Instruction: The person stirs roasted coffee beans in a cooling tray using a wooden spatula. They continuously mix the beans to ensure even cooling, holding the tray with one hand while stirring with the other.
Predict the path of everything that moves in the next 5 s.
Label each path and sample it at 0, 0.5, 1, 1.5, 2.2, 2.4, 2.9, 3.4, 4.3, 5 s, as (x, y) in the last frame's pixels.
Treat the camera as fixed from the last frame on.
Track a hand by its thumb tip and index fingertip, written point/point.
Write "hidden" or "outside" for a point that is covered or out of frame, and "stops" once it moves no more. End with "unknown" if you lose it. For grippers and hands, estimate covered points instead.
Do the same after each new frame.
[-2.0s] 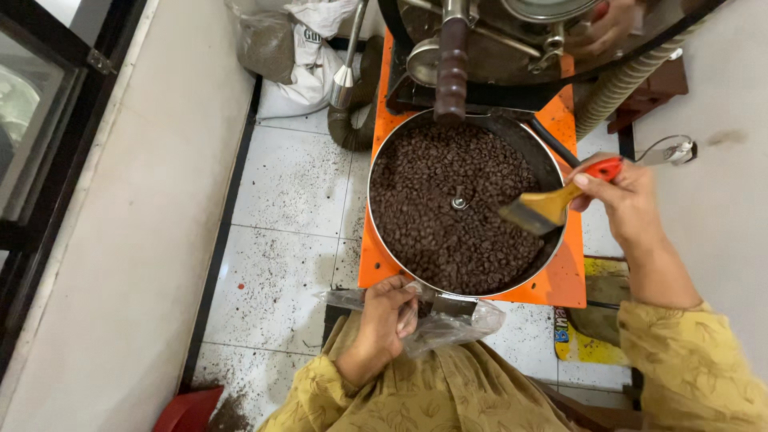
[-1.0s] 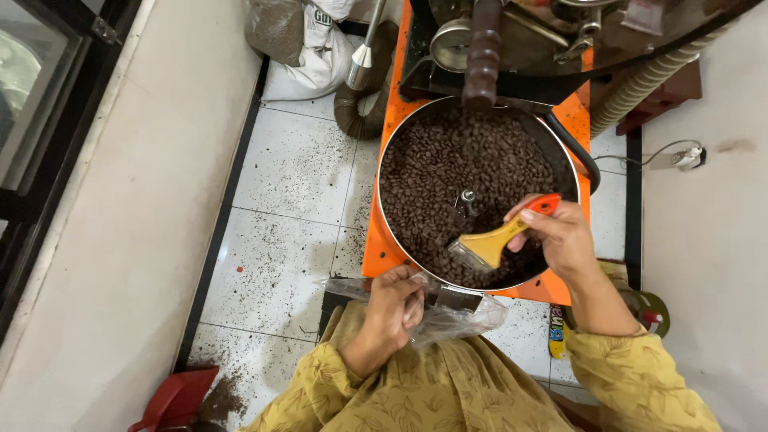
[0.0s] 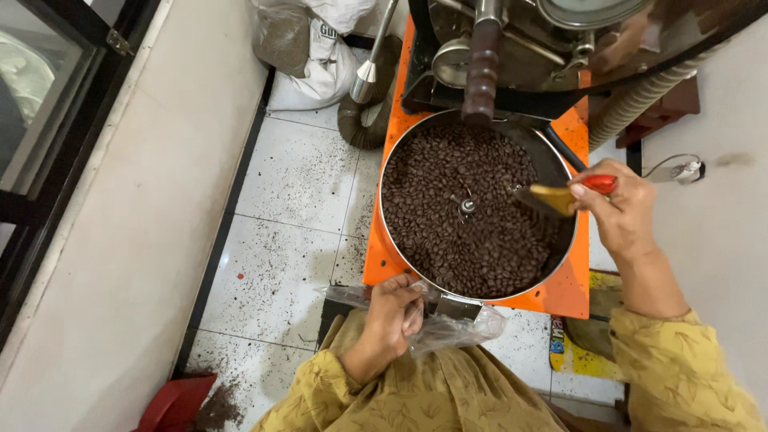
yellow brush with red handle tip: (560, 197) (534, 242) (538, 239) (536, 239) (571, 190) (547, 192) (537, 244) (524, 247) (530, 245) (557, 192)
right hand: (572, 183)/(569, 190) (555, 220)/(545, 225) (564, 214)/(559, 225) (564, 216)/(556, 222) (598, 187)/(590, 192) (555, 199)/(556, 190) (553, 233)/(545, 232) (553, 229)/(541, 229) (560, 226)/(550, 227) (569, 192)/(569, 184)

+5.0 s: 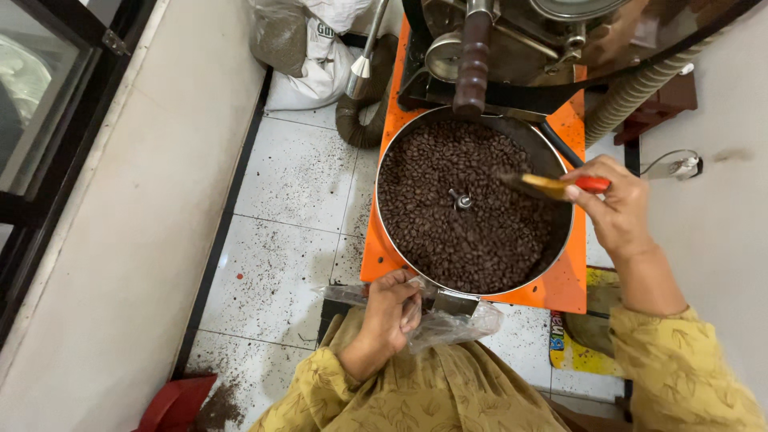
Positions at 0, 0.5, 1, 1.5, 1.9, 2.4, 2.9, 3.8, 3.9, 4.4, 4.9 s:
yellow brush with red handle tip: (552, 187) (533, 238) (528, 234) (523, 239) (556, 189) (564, 198) (529, 241) (538, 236) (523, 241) (485, 234) (554, 148)
right hand: (564, 187)/(564, 179) (551, 226)/(541, 225) (554, 212)/(545, 210) (552, 217)/(542, 215) (590, 178)/(578, 174) (570, 185)/(567, 196) (550, 222)/(539, 227) (565, 214)/(557, 217) (546, 219)/(538, 227) (511, 221)/(499, 220) (569, 144)/(572, 146)

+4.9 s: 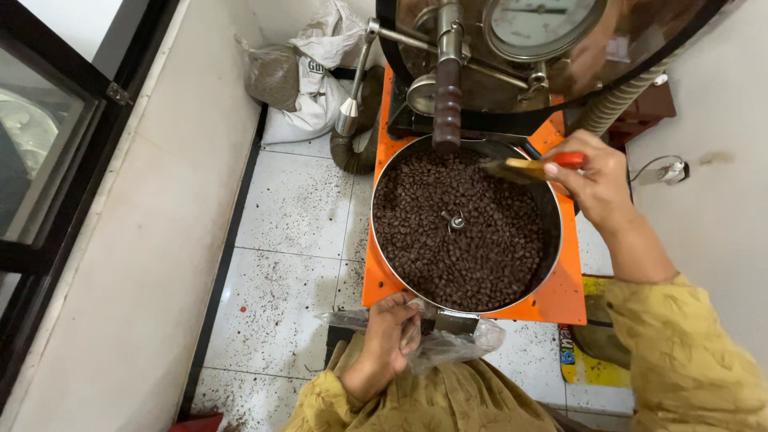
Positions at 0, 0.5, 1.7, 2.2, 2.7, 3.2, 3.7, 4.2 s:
yellow brush with red handle tip: (532, 168) (540, 237) (513, 256) (533, 195) (530, 247) (535, 251) (521, 256) (537, 247)
right hand: (544, 164)/(548, 165) (559, 214)/(552, 218) (534, 235)/(524, 237) (558, 193)/(553, 186) (545, 235)/(538, 235) (560, 230)/(552, 230) (544, 234)/(535, 240) (560, 227)/(551, 227)

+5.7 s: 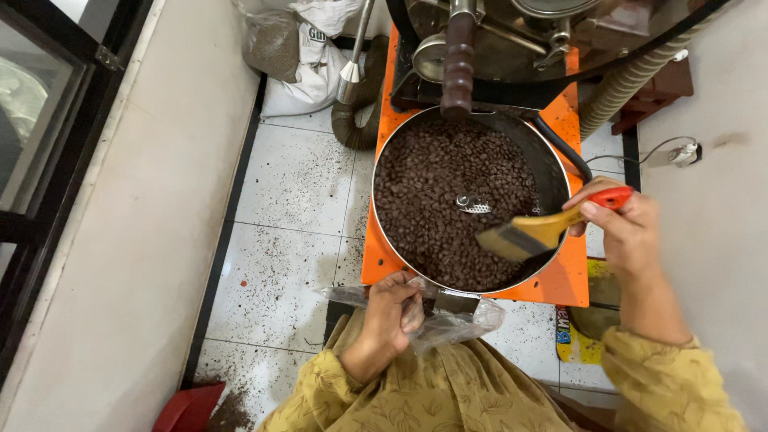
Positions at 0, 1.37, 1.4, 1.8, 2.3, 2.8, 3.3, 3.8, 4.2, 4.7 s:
yellow brush with red handle tip: (550, 226) (543, 175) (547, 179) (550, 226) (539, 227) (528, 230) (531, 230) (558, 177) (552, 206) (511, 249)
right hand: (580, 206)/(571, 206) (551, 172)/(552, 170) (554, 173)/(555, 173) (570, 211)/(563, 215) (564, 212)/(554, 209) (559, 209)/(550, 210) (561, 211)/(551, 210) (593, 166)/(584, 158) (563, 197)/(558, 210) (530, 235)/(518, 235)

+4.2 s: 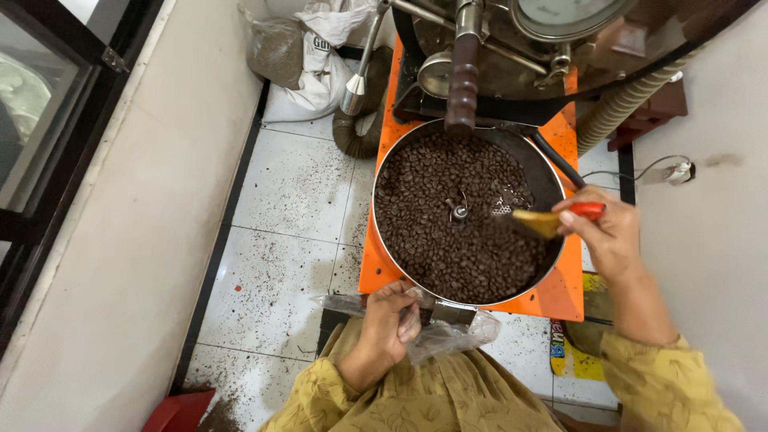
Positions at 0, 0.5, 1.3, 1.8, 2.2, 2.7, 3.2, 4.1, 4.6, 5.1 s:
yellow brush with red handle tip: (551, 221) (510, 262) (526, 220) (538, 211) (516, 252) (514, 253) (497, 257) (530, 240) (525, 169) (545, 247)
right hand: (561, 212)/(557, 225) (528, 248)/(516, 248) (569, 211)/(554, 203) (553, 198)/(547, 209) (534, 248)/(525, 240) (536, 250)/(526, 249) (527, 247)/(514, 243) (549, 223)/(542, 226) (535, 180)/(537, 175) (563, 234)/(554, 234)

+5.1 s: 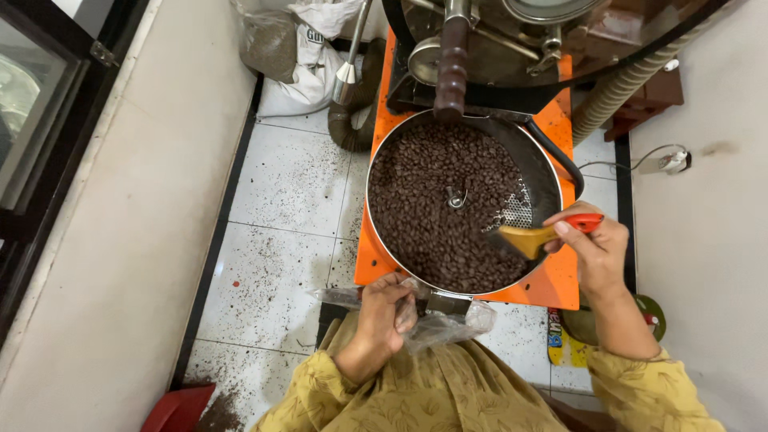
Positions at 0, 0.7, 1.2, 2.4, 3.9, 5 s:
yellow brush with red handle tip: (539, 236) (507, 238) (523, 191) (505, 245) (489, 239) (521, 164)
right hand: (556, 223)/(548, 224) (532, 218)/(521, 219) (558, 186)/(546, 179) (529, 239)/(517, 236) (504, 211)/(496, 222) (541, 172)/(539, 163)

